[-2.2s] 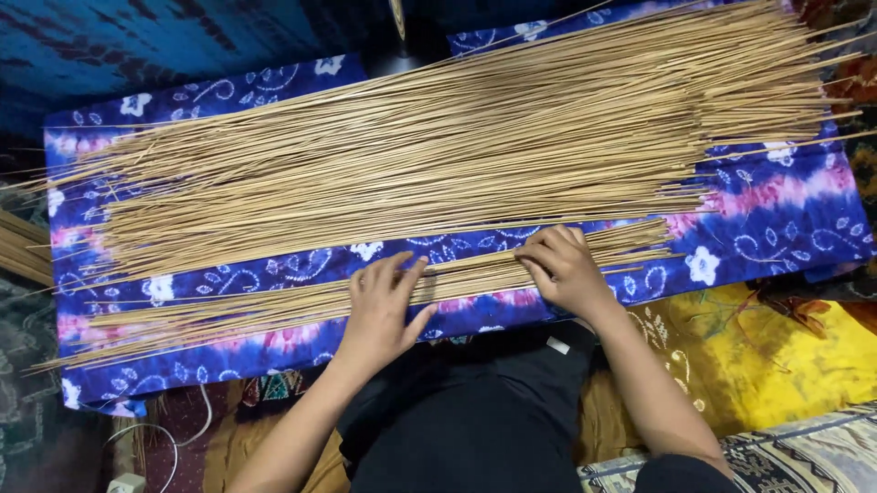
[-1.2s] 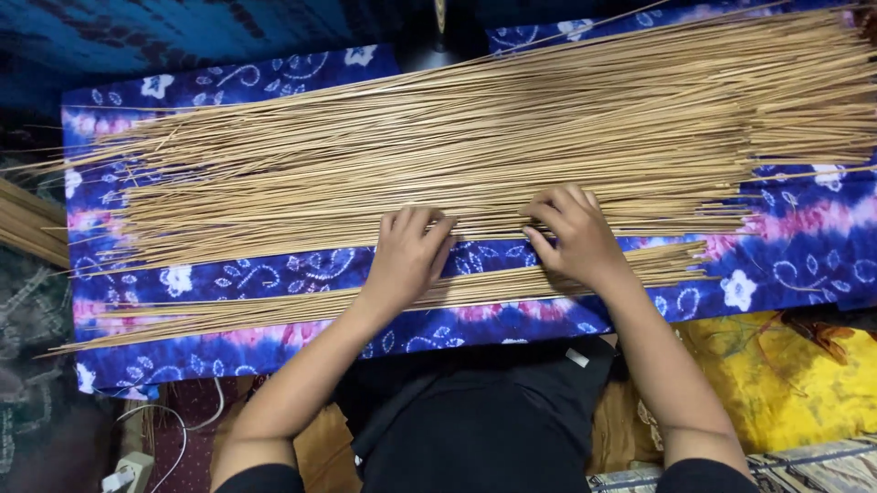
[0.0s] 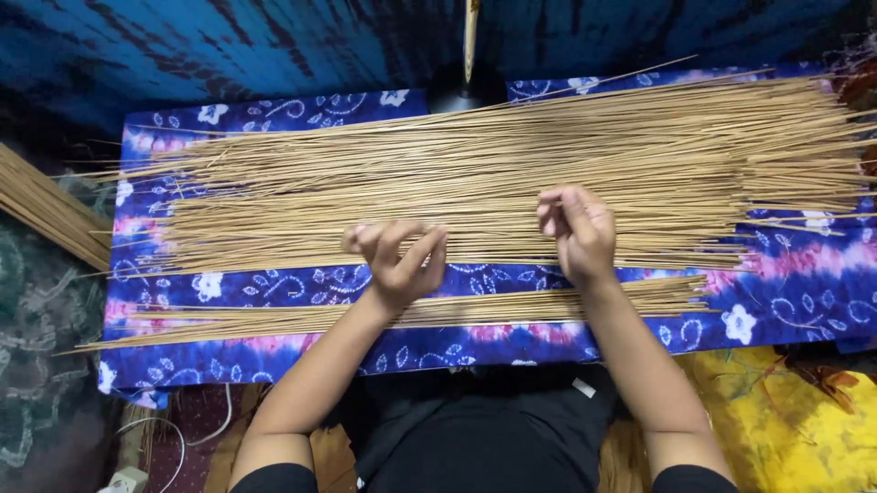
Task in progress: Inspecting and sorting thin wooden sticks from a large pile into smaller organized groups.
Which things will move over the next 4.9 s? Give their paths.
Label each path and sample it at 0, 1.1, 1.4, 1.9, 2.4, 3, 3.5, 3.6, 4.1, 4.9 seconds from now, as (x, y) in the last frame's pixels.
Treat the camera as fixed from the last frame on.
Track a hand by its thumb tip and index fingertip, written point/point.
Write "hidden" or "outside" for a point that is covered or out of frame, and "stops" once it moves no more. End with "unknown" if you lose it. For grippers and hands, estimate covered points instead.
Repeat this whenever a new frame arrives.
left hand: (444, 233)/(444, 232) (444, 206)/(455, 204) (451, 215)/(461, 210) (442, 222)/(461, 215) (441, 225)/(459, 218) (445, 225)/(453, 222) (458, 225)/(453, 231) (459, 222)/(455, 230) (455, 222)/(454, 234) (434, 212)/(445, 232)
right hand: (571, 189)/(543, 194) (530, 191)/(508, 199) (525, 199)/(502, 205) (521, 201)/(496, 209) stops

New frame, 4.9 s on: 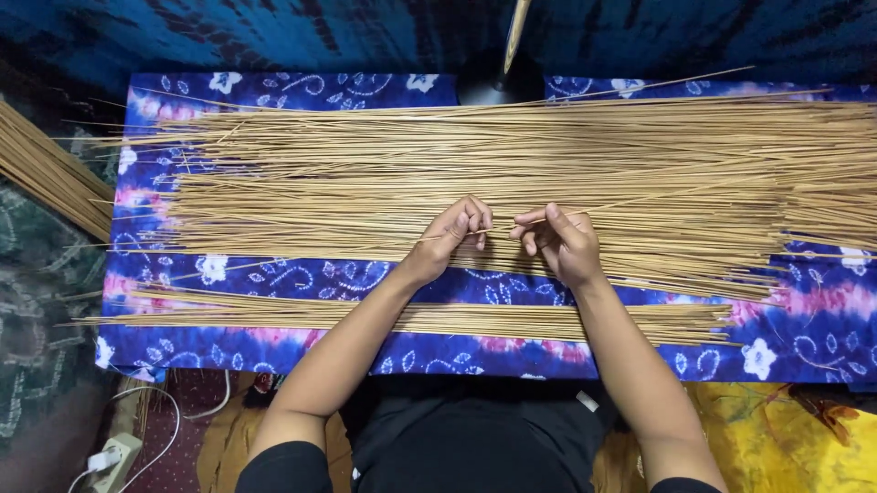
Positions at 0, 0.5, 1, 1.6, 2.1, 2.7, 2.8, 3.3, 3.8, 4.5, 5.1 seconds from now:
thin wooden stick: (496, 229) (495, 225) (492, 210) (485, 205) (483, 200) (477, 200) (480, 200) (491, 196) (489, 207) (497, 262) (502, 263)
left hand: (464, 210)/(473, 231) (458, 207)/(468, 228) (447, 196)/(446, 215) (437, 188)/(436, 206) (436, 182)/(444, 194) (423, 181)/(438, 196) (424, 181)/(439, 195) (427, 178)/(445, 194) (428, 188)/(451, 201) (430, 246)/(458, 251) (454, 250)/(476, 254)
right hand: (556, 206)/(521, 216) (555, 209)/(523, 212) (593, 193)/(572, 196) (575, 197)/(560, 197) (569, 197)/(553, 192) (600, 194)/(588, 185) (626, 187)/(614, 178) (567, 194)/(553, 191) (675, 188)/(659, 179) (673, 260)/(657, 249) (636, 263)/(616, 258)

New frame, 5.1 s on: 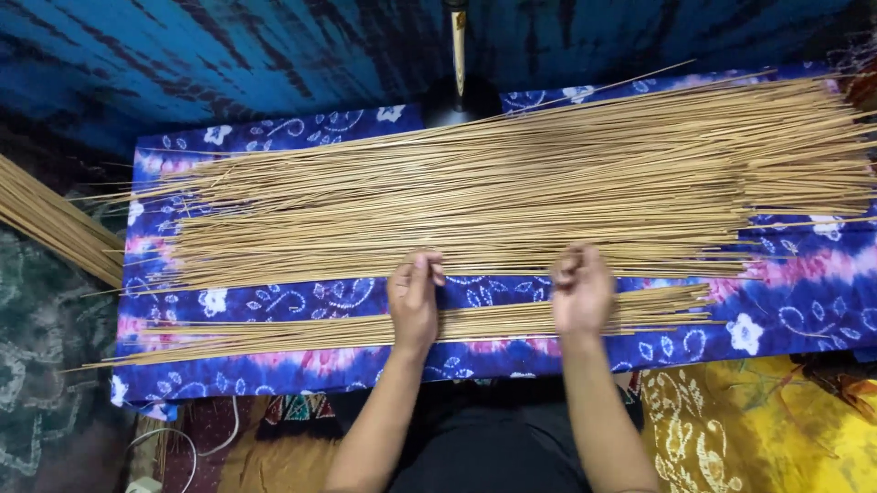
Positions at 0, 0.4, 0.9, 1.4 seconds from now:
left hand: (420, 255)/(443, 257) (415, 255)/(438, 259) (428, 261)/(452, 266) (442, 270)/(457, 271)
right hand: (596, 248)/(577, 246) (621, 242)/(604, 235) (606, 254)/(594, 246) (565, 262)/(551, 260)

